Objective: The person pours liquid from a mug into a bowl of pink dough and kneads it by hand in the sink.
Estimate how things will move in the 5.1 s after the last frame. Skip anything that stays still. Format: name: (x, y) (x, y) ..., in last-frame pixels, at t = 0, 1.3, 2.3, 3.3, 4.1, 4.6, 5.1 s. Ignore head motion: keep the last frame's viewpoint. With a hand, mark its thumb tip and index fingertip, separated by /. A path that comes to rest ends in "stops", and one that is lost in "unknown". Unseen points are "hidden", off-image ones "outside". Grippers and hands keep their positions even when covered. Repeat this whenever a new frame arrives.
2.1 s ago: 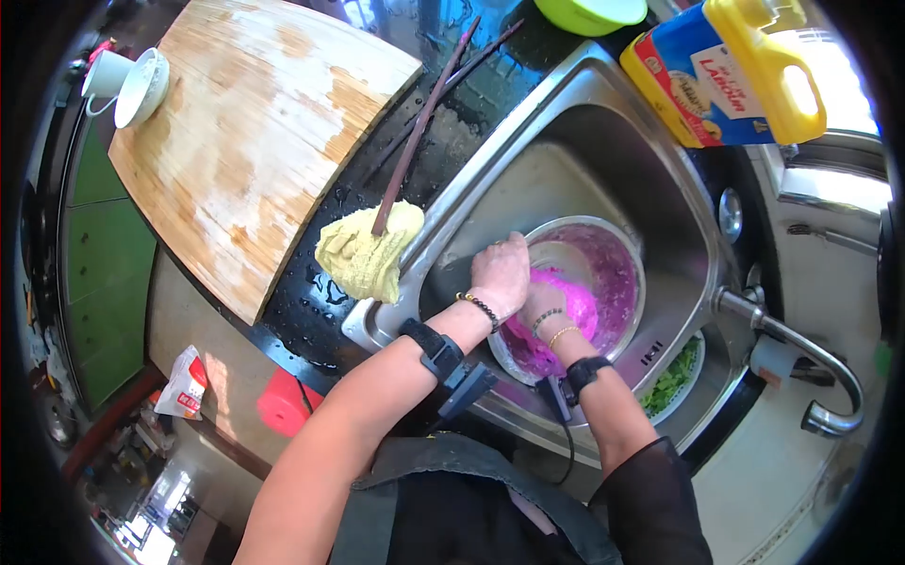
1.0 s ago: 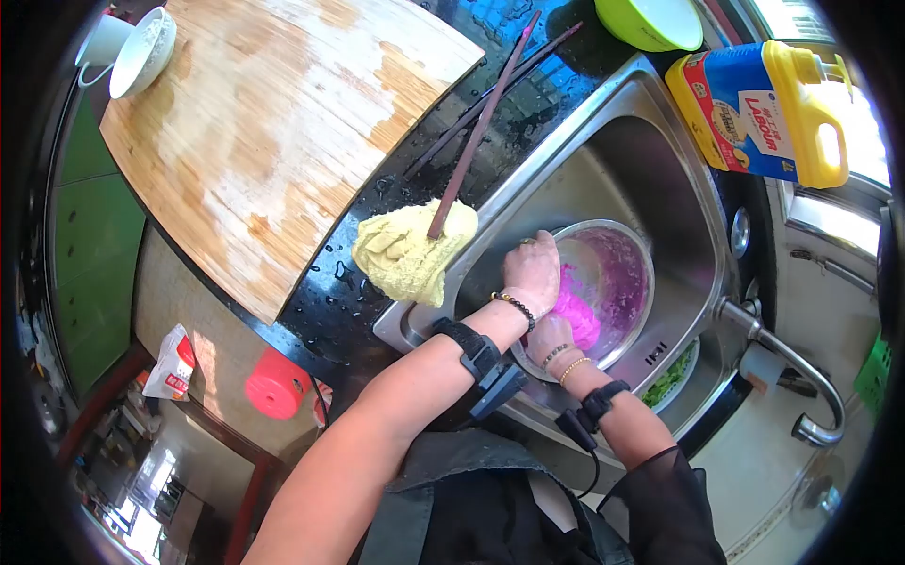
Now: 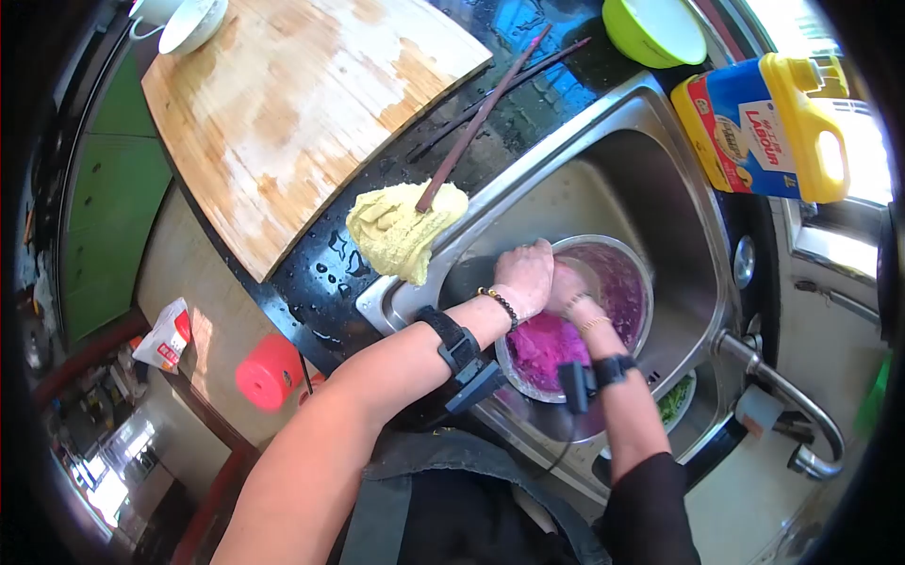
pink dough: (547, 346) (560, 322) (548, 334) (562, 321) (567, 318) (552, 315) (553, 328)
right hand: (537, 291)/(544, 269) (553, 340)/(553, 332) (529, 318)/(539, 304) (549, 337)/(555, 313) (600, 275)/(605, 273) (553, 323)/(580, 316) (536, 358)/(541, 358)

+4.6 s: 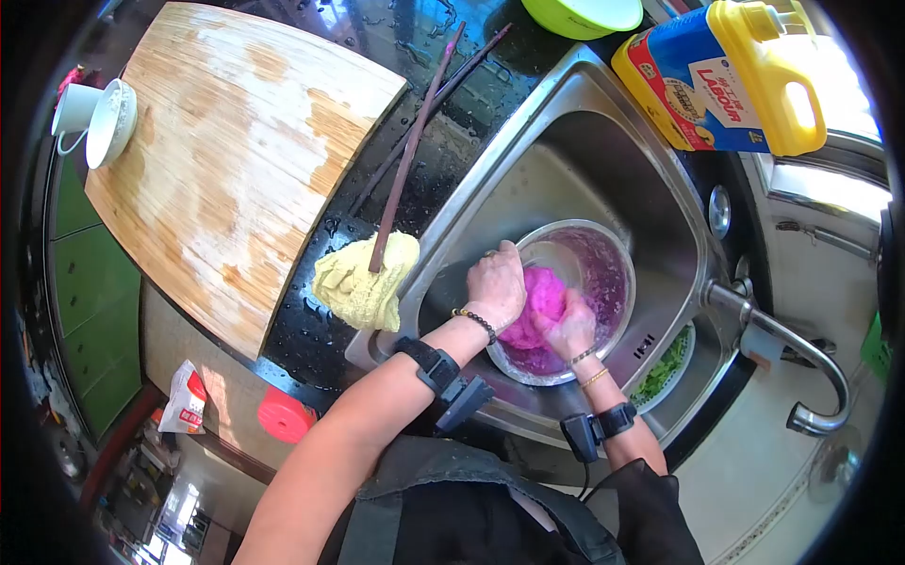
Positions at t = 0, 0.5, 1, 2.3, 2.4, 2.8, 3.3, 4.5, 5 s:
pink dough: (534, 307) (540, 316) (544, 309) (554, 337) (555, 338) (558, 329) (556, 297) (539, 322) (546, 314)
right hand: (537, 314)/(562, 300) (529, 347)/(534, 346) (534, 333)/(535, 332) (537, 353)/(537, 335) (547, 359)/(544, 345) (545, 345)/(561, 333) (521, 282)/(533, 271) (533, 354)/(534, 335) (527, 335)/(528, 335)

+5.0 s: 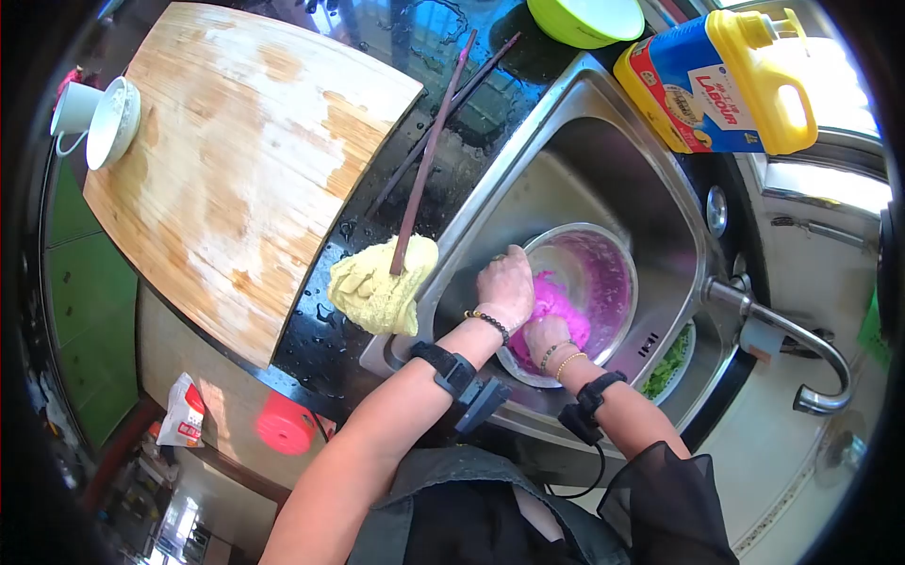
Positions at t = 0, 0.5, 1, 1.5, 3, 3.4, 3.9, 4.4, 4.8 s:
pink dough: (552, 316) (551, 308) (542, 329) (565, 337) (558, 315) (566, 315) (566, 328) (558, 307) (556, 314)
right hand: (533, 338)/(534, 339) (542, 323)/(541, 320) (523, 284)/(523, 267) (570, 364)/(580, 361) (546, 352)/(548, 327) (513, 317)/(517, 306) (568, 359)/(582, 351) (526, 311)/(532, 300) (547, 328)/(550, 306)

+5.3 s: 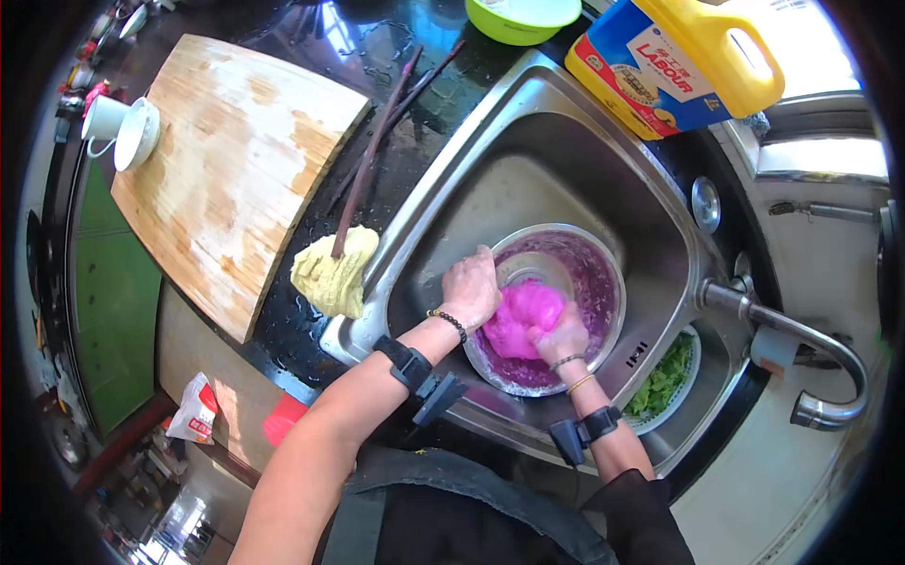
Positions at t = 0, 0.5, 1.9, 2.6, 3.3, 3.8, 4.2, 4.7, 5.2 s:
pink dough: (525, 318) (532, 306) (526, 315) (527, 312) (548, 334) (545, 331) (540, 316) (537, 315) (530, 318)
right hand: (529, 331)/(561, 312) (563, 325)/(565, 293) (519, 328)/(517, 329) (545, 356)/(540, 333) (533, 364)/(537, 359) (533, 365)/(553, 365) (518, 323)/(520, 325) (520, 341)/(529, 321) (536, 325)/(568, 306)

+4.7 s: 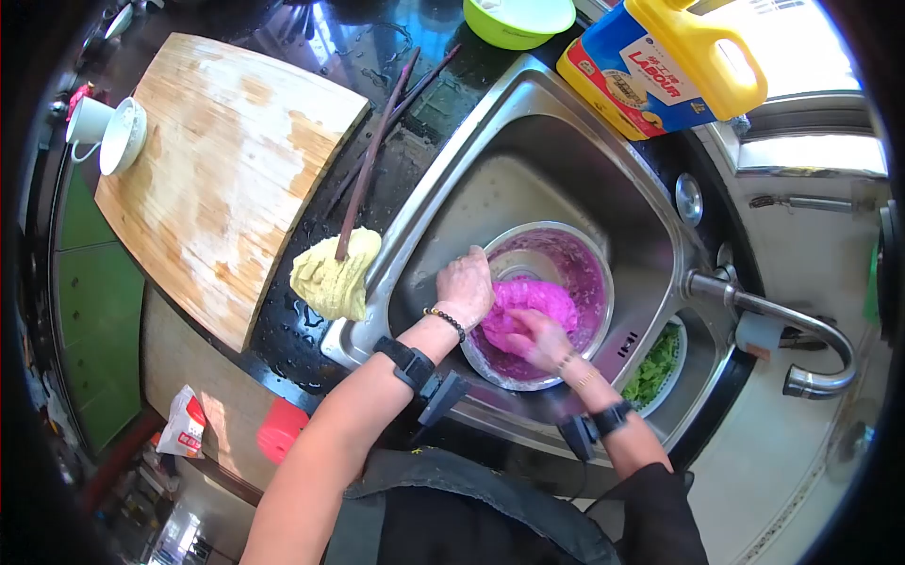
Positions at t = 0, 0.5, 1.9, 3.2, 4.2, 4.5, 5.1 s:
pink dough: (530, 311) (522, 314) (531, 297) (509, 339) (521, 316) (525, 329) (534, 322)
steel mixing bowl: (536, 305) (534, 302) (546, 285) (534, 308) (530, 303) stops
right hand: (515, 337)/(522, 317) (528, 321)/(558, 302) (510, 317)/(508, 312) (485, 321)/(485, 303) (511, 313)/(520, 288) (521, 345)/(526, 323) (528, 326)/(537, 330)

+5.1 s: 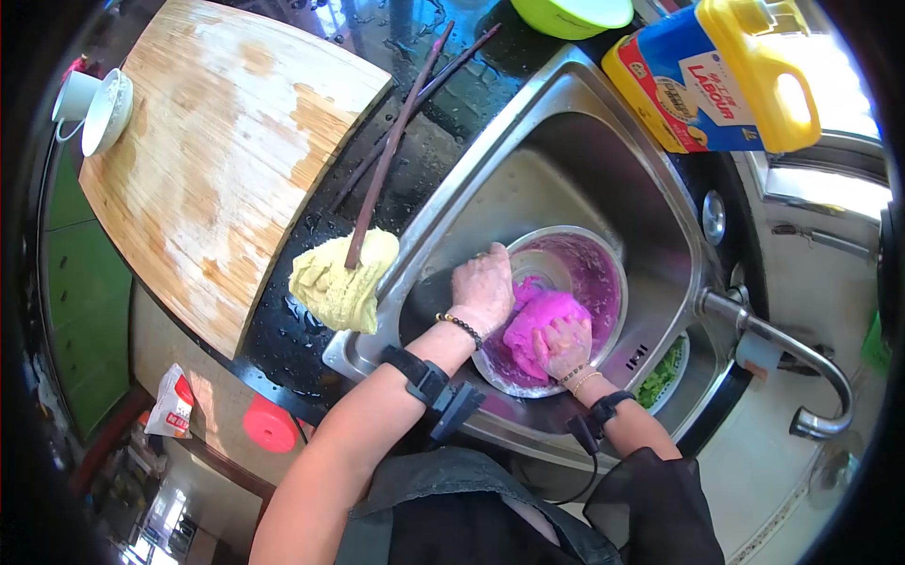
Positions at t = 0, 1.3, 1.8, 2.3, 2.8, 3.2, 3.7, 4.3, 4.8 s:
pink dough: (546, 329) (580, 320) (580, 320) (580, 320) (580, 320) (580, 320) (580, 320) (554, 319) (546, 352)
steel mixing bowl: (549, 311) (562, 315) (558, 314) (556, 314) (559, 314) (559, 313) (561, 314) (565, 315) (558, 327)
left hand: (496, 275)/(493, 264) (506, 274)/(496, 264) (510, 268)/(497, 262) (513, 257)/(495, 257) (517, 257)/(497, 257) (515, 257)/(495, 260) stops
right hand: (540, 333)/(548, 337) (518, 278)/(522, 261) (491, 311)/(491, 308) (492, 357)/(489, 343) (495, 335)/(495, 317) (489, 298)/(491, 288) (514, 373)/(503, 353) (538, 305)/(565, 267) (519, 364)/(526, 338)

